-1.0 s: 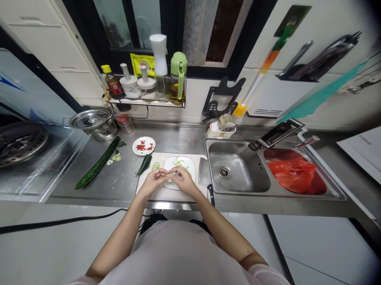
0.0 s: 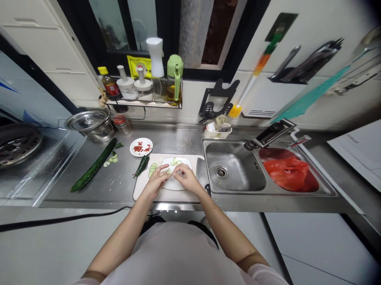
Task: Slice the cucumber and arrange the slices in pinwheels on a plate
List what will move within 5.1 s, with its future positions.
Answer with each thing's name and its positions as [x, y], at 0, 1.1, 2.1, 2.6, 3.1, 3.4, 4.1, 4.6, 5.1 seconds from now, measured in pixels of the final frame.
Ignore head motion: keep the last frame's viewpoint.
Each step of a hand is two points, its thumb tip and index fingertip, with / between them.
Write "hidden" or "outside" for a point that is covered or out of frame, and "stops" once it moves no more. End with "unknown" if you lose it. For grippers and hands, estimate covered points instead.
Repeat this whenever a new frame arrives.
cucumber slice: [170, 172] [178, 172] [186, 171] [186, 171] [188, 172] [190, 172] [189, 172] [186, 172] [186, 172]
left hand: [172, 174]/[169, 165] [176, 172]/[173, 173] [183, 174]/[182, 174] [182, 174]/[181, 173] [184, 172]/[182, 173] [186, 172]/[183, 173] [186, 172]/[184, 172] [176, 174]/[175, 174] [150, 178]/[149, 177]
right hand: [173, 173]/[173, 175] [182, 171]/[181, 171] [190, 170]/[189, 172] [189, 171]/[188, 170] [193, 169]/[194, 170] [193, 172]/[194, 172] [192, 170]/[194, 172] [193, 170]/[192, 172] [184, 178]/[182, 181]

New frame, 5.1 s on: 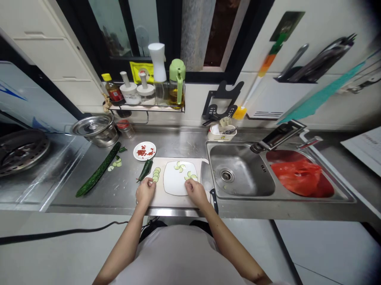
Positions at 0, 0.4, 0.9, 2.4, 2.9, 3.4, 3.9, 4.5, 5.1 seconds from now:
cucumber slice: [155, 179] [155, 179] [156, 176] [174, 178] [174, 174] [176, 178] [179, 185] stops
left hand: [153, 182]/[153, 182] [153, 180]/[151, 180] [155, 180]/[154, 179] [174, 175]/[173, 172] [175, 177]/[172, 168] [177, 181]/[176, 174] [175, 185]/[177, 179] stops
right hand: [188, 183]/[185, 186] [184, 187]/[182, 190] [183, 186]/[181, 189] [178, 177]/[176, 180] [178, 178]/[178, 182] [180, 182]/[179, 185] [182, 186]/[181, 188] [181, 187]/[180, 187] [181, 189]/[180, 189]

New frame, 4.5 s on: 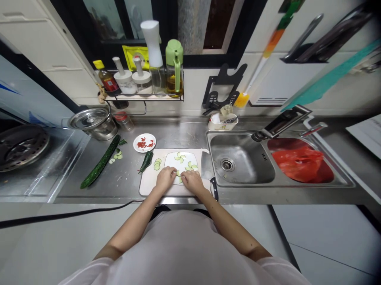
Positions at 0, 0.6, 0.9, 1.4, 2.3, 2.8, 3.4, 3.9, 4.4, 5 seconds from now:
cucumber slice: [157, 167] [157, 167] [157, 167] [157, 167] [157, 167] [157, 167] [157, 166] [161, 165] [170, 168] [169, 166]
left hand: [175, 173]/[177, 172] [176, 174]/[177, 172] [176, 174]/[177, 172] [176, 174]/[177, 172] [175, 173]/[176, 170] [152, 170]/[151, 168] [156, 168]/[156, 168] [161, 163]/[160, 163] [172, 163]/[169, 161] [172, 162]/[170, 154]
right hand: [183, 176]/[181, 177] [182, 179]/[182, 179] [182, 179]/[182, 179] [182, 179]/[181, 179] [184, 175]/[183, 173] [197, 174]/[194, 171] [193, 176]/[191, 174] [186, 167]/[183, 165] [173, 162]/[172, 163] [175, 162]/[173, 164]

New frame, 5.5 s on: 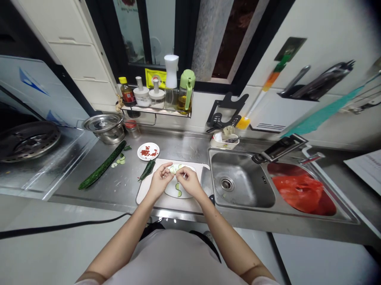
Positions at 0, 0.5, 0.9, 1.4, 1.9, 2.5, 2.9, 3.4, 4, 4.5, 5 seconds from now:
cucumber slice: [173, 170] [174, 170] [174, 173] [174, 176] [175, 183] [177, 187] [178, 187] [178, 188] [179, 189] [180, 187] [176, 189]
left hand: [175, 174]/[172, 164] [174, 173]/[173, 165] [176, 176]/[173, 168] [176, 179]/[173, 173] [174, 183]/[172, 182] [174, 189]/[175, 189] [174, 189]/[175, 190] [175, 187]/[175, 187] [176, 187]/[175, 188] [177, 187]/[175, 188] [159, 175]/[159, 170]
right hand: [178, 174]/[177, 176] [178, 175]/[176, 175] [178, 176]/[177, 177] [179, 179]/[178, 180] [180, 183]/[178, 184] [181, 187]/[180, 188] [181, 186]/[180, 188] [182, 183]/[182, 185] [183, 187]/[184, 187] [183, 185]/[184, 186] [186, 185]/[185, 187]

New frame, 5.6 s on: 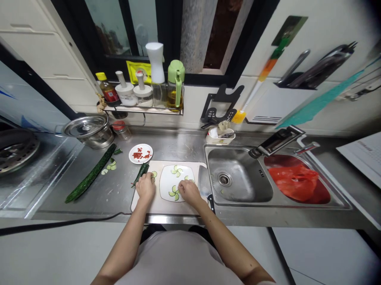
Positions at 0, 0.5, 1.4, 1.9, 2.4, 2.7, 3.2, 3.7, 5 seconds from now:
cucumber slice: [153, 177] [164, 181] [171, 179] [171, 182] [167, 178] stops
left hand: [152, 178]/[153, 177] [162, 178]/[160, 171] [170, 172]/[173, 174] [171, 178]/[168, 174] [168, 179]/[166, 172] [166, 179]/[165, 171] stops
right hand: [181, 186]/[180, 188] [175, 179]/[171, 174] [176, 175]/[172, 176] [174, 180]/[172, 181] [169, 183]/[170, 184] [168, 182]/[170, 187] [168, 180]/[169, 185] [167, 180]/[167, 180] [166, 184]/[168, 182]

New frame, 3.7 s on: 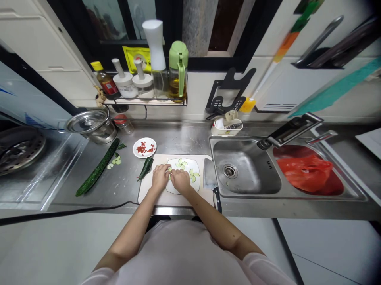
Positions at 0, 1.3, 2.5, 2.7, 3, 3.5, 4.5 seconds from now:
cucumber slice: [159, 168] [159, 168] [159, 168] [159, 168] [159, 168] [159, 168] [172, 174]
left hand: [169, 171]/[171, 166] [169, 171]/[171, 167] [166, 169]/[166, 163] [157, 170]/[157, 165] [156, 173]/[155, 168] [158, 170]/[157, 167] [167, 166]/[172, 170]
right hand: [172, 174]/[172, 174] [171, 178]/[173, 175] [175, 176]/[176, 174] [181, 175]/[181, 173] [189, 176]/[187, 175] [192, 180]/[190, 179] [176, 172]/[174, 173]

